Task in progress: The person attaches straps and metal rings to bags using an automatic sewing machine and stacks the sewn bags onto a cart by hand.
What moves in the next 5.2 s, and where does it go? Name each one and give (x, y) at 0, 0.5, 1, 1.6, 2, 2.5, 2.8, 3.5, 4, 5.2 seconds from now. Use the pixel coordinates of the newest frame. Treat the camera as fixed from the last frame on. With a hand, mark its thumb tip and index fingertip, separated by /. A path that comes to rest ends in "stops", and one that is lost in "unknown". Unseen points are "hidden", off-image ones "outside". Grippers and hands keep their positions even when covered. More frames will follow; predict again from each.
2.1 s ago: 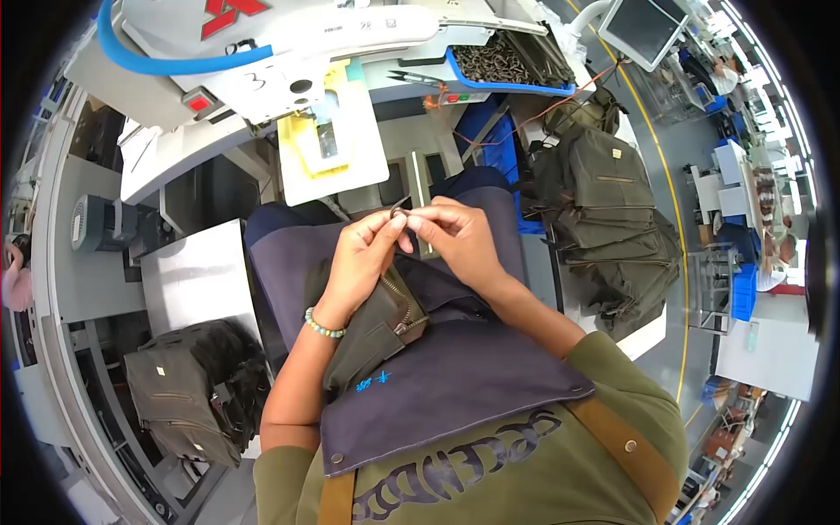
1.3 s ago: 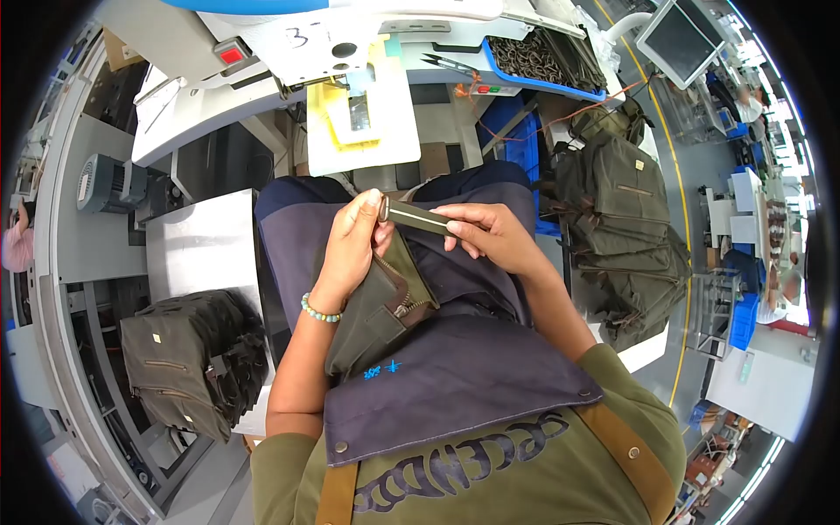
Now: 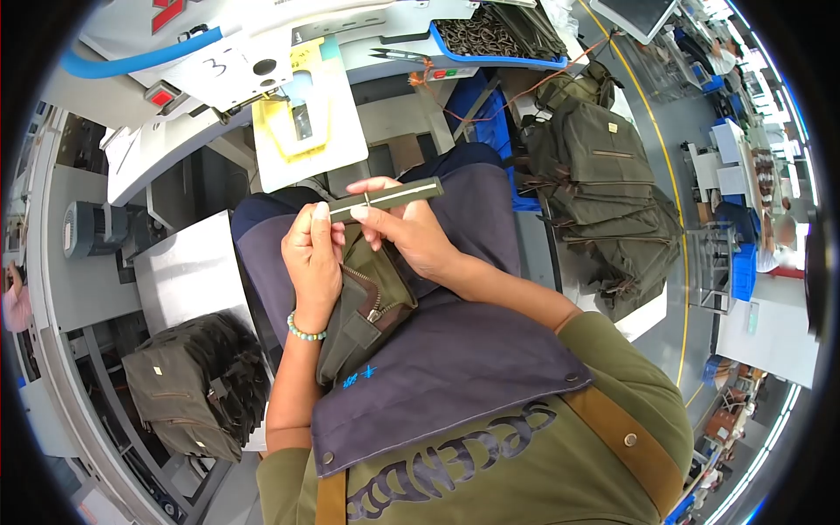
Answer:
olive strap with pale stripe: (381, 199) (384, 224) (409, 187) (389, 181) (366, 43) (355, 42) (344, 38) (299, 108) stops
small metal ring: (366, 199) (372, 221) (393, 188) (385, 165) (386, 26) hidden hidden hidden hidden hidden
olive zippered pouch: (365, 302) (365, 302) (365, 302) (365, 302) (365, 302) (296, 264) (311, 276) (355, 243) stops
left hand: (321, 205)/(338, 226) (314, 205)/(326, 232) (393, 238)/(388, 245) (368, 228)/(367, 251) (249, 197)/(284, 190) (244, 145)/(265, 154) (277, 193)/(288, 221) (340, 251)/(307, 266) (344, 204)/(315, 212) (332, 191)/(309, 198)
right hand: (359, 212)/(352, 192) (458, 154)/(377, 195) (399, 199)/(382, 176) (386, 182)/(375, 157) (399, 19)/(383, 27) (296, 31)/(290, 35) (292, 40)/(291, 38) (291, 71)/(304, 72) (288, 72)/(317, 79) (286, 77)/(287, 69)

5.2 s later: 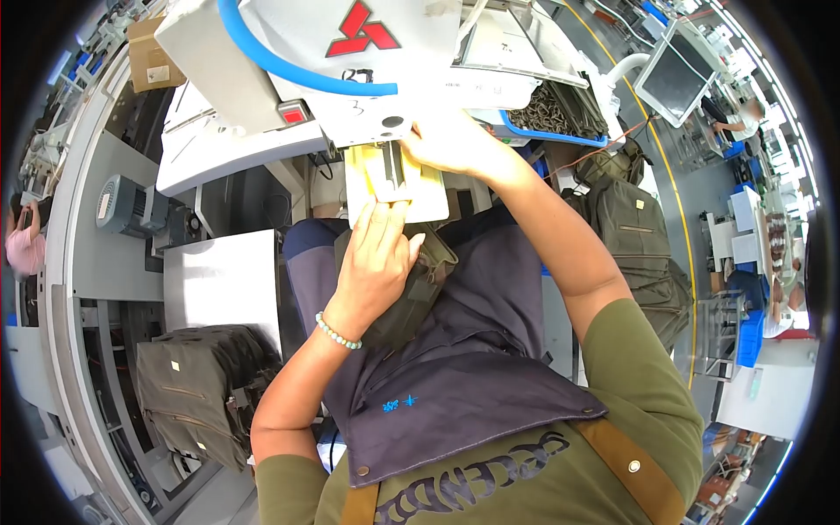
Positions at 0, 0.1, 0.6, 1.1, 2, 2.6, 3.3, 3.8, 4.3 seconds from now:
olive zippered pouch: (417, 282) (417, 282) (417, 282) (417, 282) (411, 294) (402, 303) (398, 303) (401, 305) (387, 315)
left hand: (416, 240)/(395, 243) (413, 239)/(393, 243) (414, 237)/(393, 238) (418, 239)/(395, 246) (404, 293)/(390, 307) (399, 281)/(381, 300) (392, 280)/(376, 299) (394, 277)/(382, 295) (370, 274)/(364, 297)
right hand: (394, 130)/(392, 121) (391, 129)/(389, 117) (447, 185)/(425, 172) (417, 190)/(397, 147) (442, 221)/(405, 193) (432, 223)/(415, 195) (432, 221)/(412, 197) (433, 243)/(418, 205) (407, 310)/(391, 295)

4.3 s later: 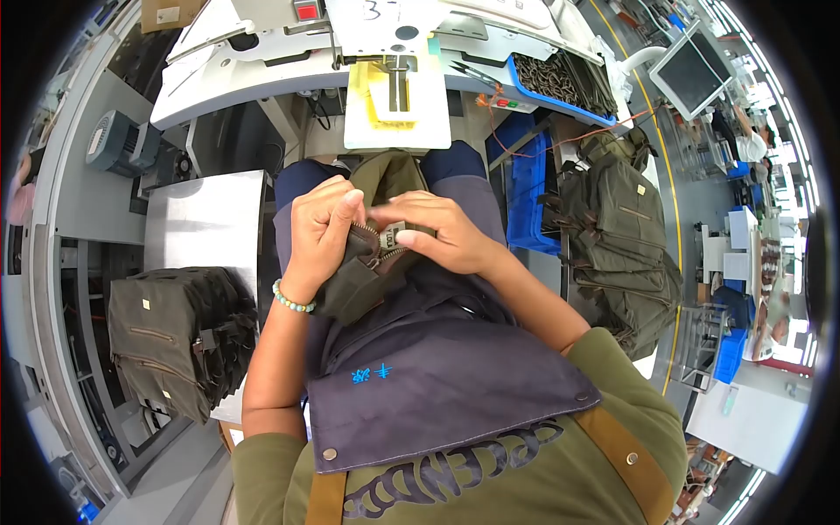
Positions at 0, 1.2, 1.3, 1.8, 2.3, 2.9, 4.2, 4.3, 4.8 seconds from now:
olive zippered pouch: (371, 252) (472, 254) (458, 239) (418, 261) (410, 253) (407, 244) (390, 171) (390, 167) (389, 160)
left hand: (360, 187)/(349, 217) (431, 184)/(452, 171) (369, 175)/(407, 127) (409, 170)/(404, 187) (389, 170)/(381, 193) (363, 194)/(351, 199) (349, 94)/(334, 92) (352, 87)/(336, 84) (355, 84)/(340, 80)
right hand: (395, 237)/(379, 219) (479, 125)/(488, 147) (478, 123)/(487, 149) (442, 196)/(433, 173) (424, 182)/(422, 197) (439, 184)/(443, 170) (441, 96)/(454, 93) (440, 89)/(453, 87) (401, 52)/(415, 59)

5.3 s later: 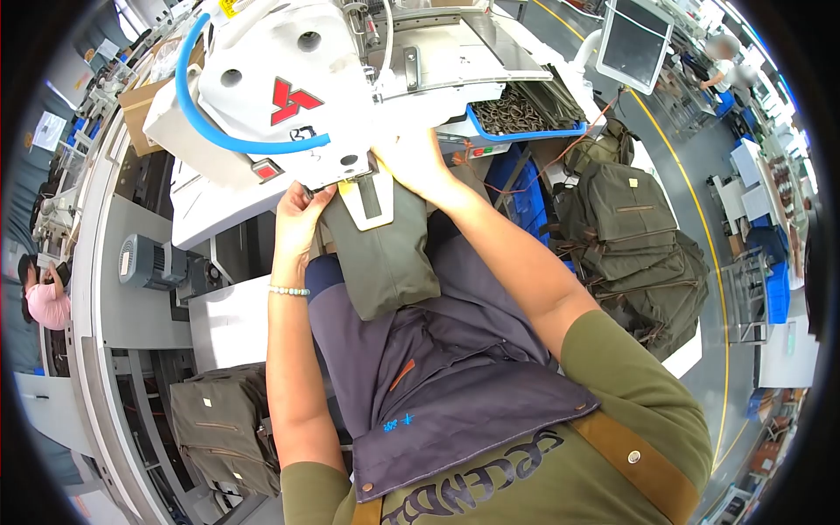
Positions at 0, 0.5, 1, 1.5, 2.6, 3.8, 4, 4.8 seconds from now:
left hand: (332, 187)/(327, 175) (336, 195)/(337, 190) (331, 190)/(335, 181) (327, 191)/(332, 181) (321, 201)/(316, 199) (330, 186)/(333, 185) (329, 186)/(331, 186) (343, 252)/(363, 247)
right hand: (369, 139)/(372, 138) (396, 175)/(409, 186) (400, 169)/(408, 184) (403, 167)/(413, 183) (410, 167)/(401, 162) (402, 172)/(397, 181) (401, 172)/(397, 182) (416, 214)/(400, 222)

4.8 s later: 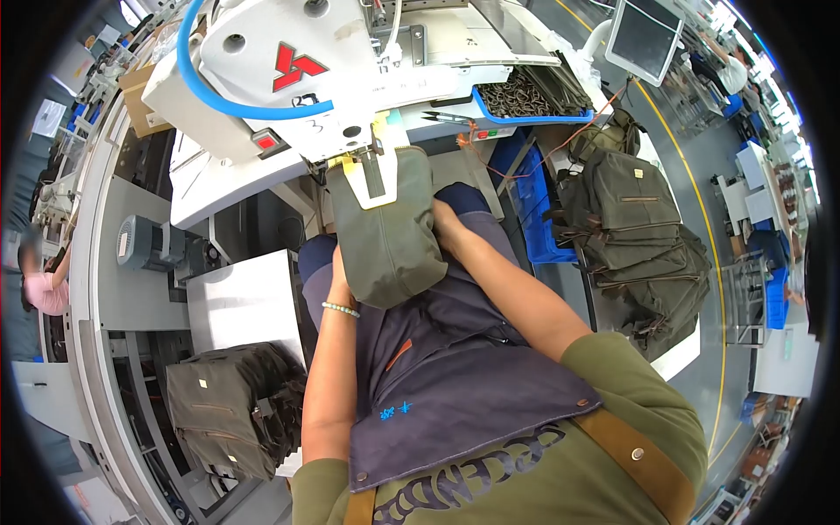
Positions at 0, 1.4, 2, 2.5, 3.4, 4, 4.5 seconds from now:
olive zippered pouch: (387, 230) (453, 134) (463, 155) (396, 209) (391, 225) (392, 226) (386, 230)
left hand: (343, 231)/(364, 227) (326, 199)/(319, 202) (327, 232)/(316, 243) (397, 306)/(391, 303) (343, 165)/(329, 150) (357, 153)/(352, 171) (352, 155)/(344, 149)
right hand: (418, 195)/(402, 203) (488, 153)/(447, 151) (485, 238)/(462, 232) (470, 306)/(479, 292) (388, 139)/(393, 135) (375, 121)/(365, 115) (397, 157)/(391, 152)

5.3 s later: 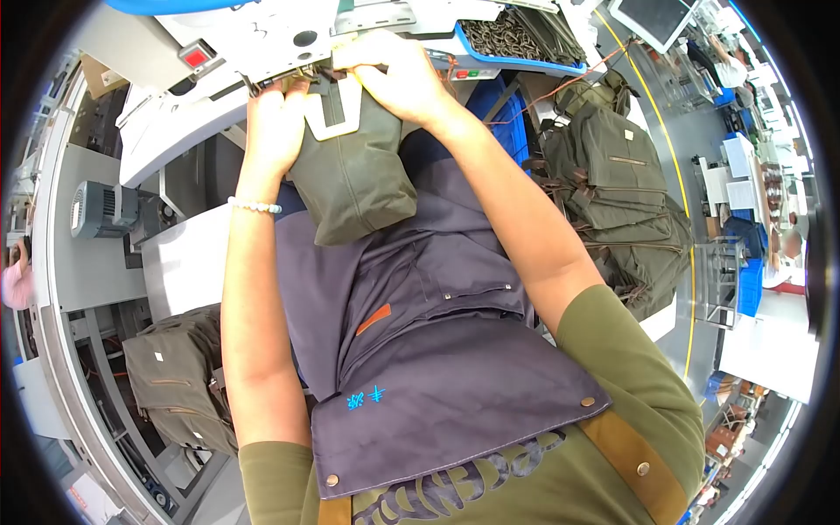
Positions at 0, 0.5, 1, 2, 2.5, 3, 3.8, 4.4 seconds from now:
olive zippered pouch: (350, 164) (354, 164) (357, 159) (348, 158) (362, 166) (361, 166) (370, 153) (343, 161)
left hand: (304, 78)/(303, 73) (327, 105)/(304, 93) (318, 90)/(308, 96) (225, 116)/(235, 113) (327, 137)/(327, 107) (335, 138)/(332, 110) (349, 133)/(336, 107) (263, 137)/(278, 96)
right hand: (355, 65)/(336, 58) (344, 66)/(334, 38) (332, 49)/(336, 33) (335, 71)/(330, 76) (333, 71)/(334, 71) (330, 72)/(334, 70) (324, 69)/(337, 64) (355, 63)/(335, 66)

